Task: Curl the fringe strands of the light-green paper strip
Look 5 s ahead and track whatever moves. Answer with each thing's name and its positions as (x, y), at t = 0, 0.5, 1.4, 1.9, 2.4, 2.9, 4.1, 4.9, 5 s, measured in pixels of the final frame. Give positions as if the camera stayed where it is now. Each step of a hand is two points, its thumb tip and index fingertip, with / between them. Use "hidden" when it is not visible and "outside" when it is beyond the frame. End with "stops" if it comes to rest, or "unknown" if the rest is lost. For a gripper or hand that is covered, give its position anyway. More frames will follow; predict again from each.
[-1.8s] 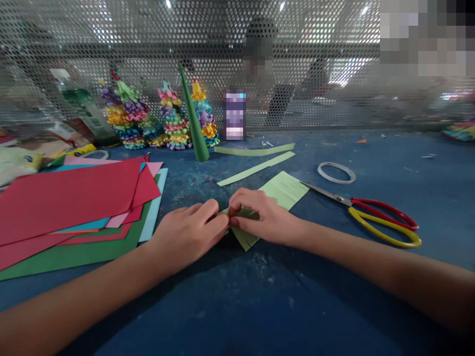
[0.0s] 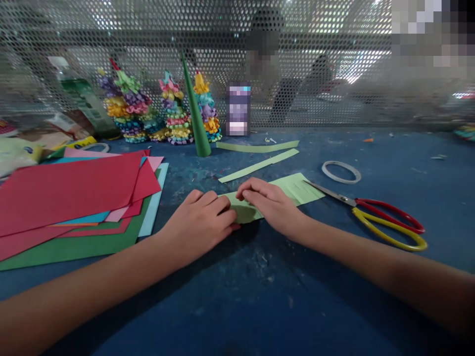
left hand: (234, 225)/(226, 222) (230, 220)/(222, 219) (227, 214)/(225, 210) (227, 216)/(227, 214) (228, 220)/(222, 225) (222, 222)/(221, 217) (224, 223)/(223, 216) (222, 222)/(220, 220) (221, 222)/(220, 220)
right hand: (247, 193)/(241, 199) (242, 213)/(234, 215) (237, 212)/(236, 215) (237, 213)/(236, 215) (237, 222)/(233, 223) (237, 219)/(235, 220) (242, 217)/(233, 218) (237, 216)/(232, 217) (237, 215)/(232, 215)

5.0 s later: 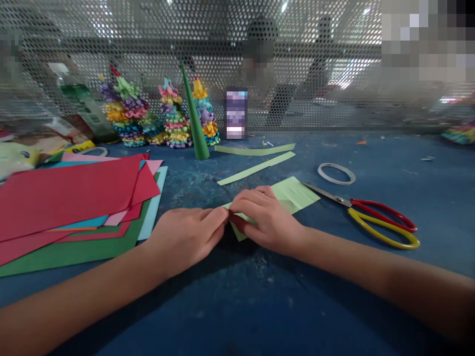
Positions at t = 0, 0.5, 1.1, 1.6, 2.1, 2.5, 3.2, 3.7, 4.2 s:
light-green fringed paper strip: (269, 202) (271, 203) (271, 203) (271, 205) (273, 208) (276, 213) (276, 212) (265, 208) (255, 204)
left hand: (221, 223)/(220, 222) (224, 224)/(221, 220) (222, 221)/(220, 218) (221, 220)/(223, 213) (222, 224)/(220, 220) (222, 223)/(219, 219) (222, 220)/(218, 218) (219, 207)/(216, 204) (228, 231)/(225, 220)
right hand: (237, 216)/(232, 217) (240, 219)/(231, 218) (239, 218)/(238, 218) (236, 215)/(234, 216) (240, 216)/(232, 217) (238, 218)/(232, 218) (239, 216)/(234, 218) (238, 208)/(235, 204) (242, 205)/(234, 197)

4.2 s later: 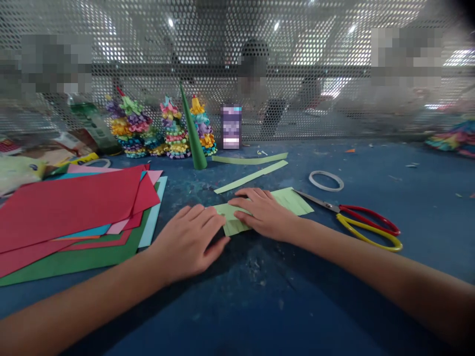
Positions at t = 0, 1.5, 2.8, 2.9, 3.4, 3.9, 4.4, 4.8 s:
light-green fringed paper strip: (249, 211) (255, 204) (255, 203) (255, 204) (255, 205) stops
left hand: (223, 237)/(221, 226) (223, 226)/(224, 227) (224, 230)/(225, 232) (224, 229)/(224, 231) (220, 229)/(222, 233) (218, 233)/(224, 229) stops
right hand: (237, 212)/(230, 205) (233, 224)/(233, 228) (237, 227)/(235, 230) (235, 226)/(233, 229) (234, 227)/(231, 231) (233, 229)/(236, 234) (234, 232)/(233, 232) (229, 228)/(231, 230)

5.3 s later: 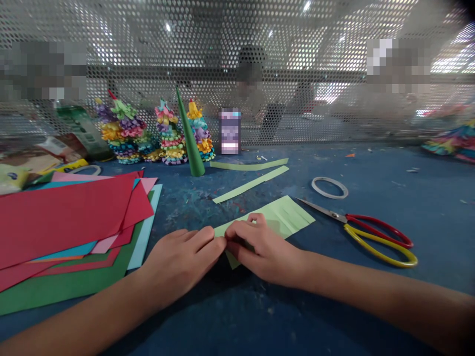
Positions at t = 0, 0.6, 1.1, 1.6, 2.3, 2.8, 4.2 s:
light-green fringed paper strip: (261, 222) (261, 223) (262, 224) (260, 228) (262, 226) (264, 229) (266, 232)

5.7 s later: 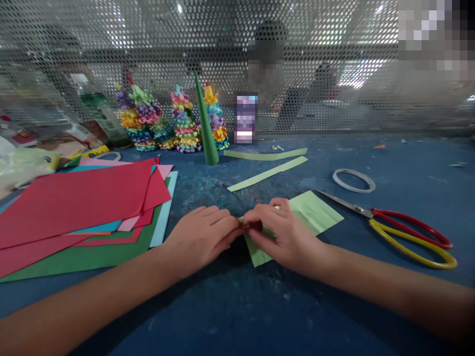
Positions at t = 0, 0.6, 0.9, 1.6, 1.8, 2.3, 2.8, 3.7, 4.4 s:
left hand: (242, 233)/(233, 232) (235, 236)/(234, 235) (236, 239)/(237, 237) (240, 236)/(235, 233) (240, 234)/(236, 231) (237, 233)/(235, 230) (239, 236)/(238, 234) (236, 236)/(237, 233) (248, 255)/(240, 230)
right hand: (252, 229)/(246, 229) (255, 235)/(252, 237) (253, 236)/(254, 238) (254, 233)/(247, 230) (252, 230)/(245, 230) (251, 229)/(247, 230) (250, 229)/(249, 236) (245, 229)/(249, 234) (253, 232)/(253, 236)

